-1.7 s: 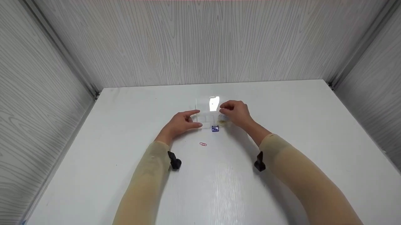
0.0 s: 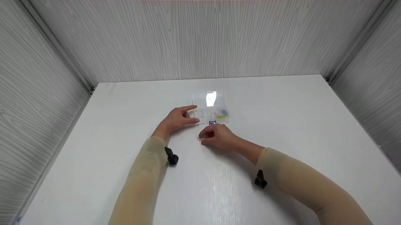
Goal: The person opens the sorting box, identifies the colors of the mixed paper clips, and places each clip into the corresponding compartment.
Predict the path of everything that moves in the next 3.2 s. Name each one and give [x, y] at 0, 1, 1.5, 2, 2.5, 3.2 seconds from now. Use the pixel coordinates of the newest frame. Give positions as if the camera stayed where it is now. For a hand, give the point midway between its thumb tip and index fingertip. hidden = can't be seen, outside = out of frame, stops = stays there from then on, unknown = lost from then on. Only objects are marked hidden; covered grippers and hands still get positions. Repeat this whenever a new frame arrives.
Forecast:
right hand: [198, 138] [198, 138] [198, 139] [198, 139] [199, 137] [211, 105]

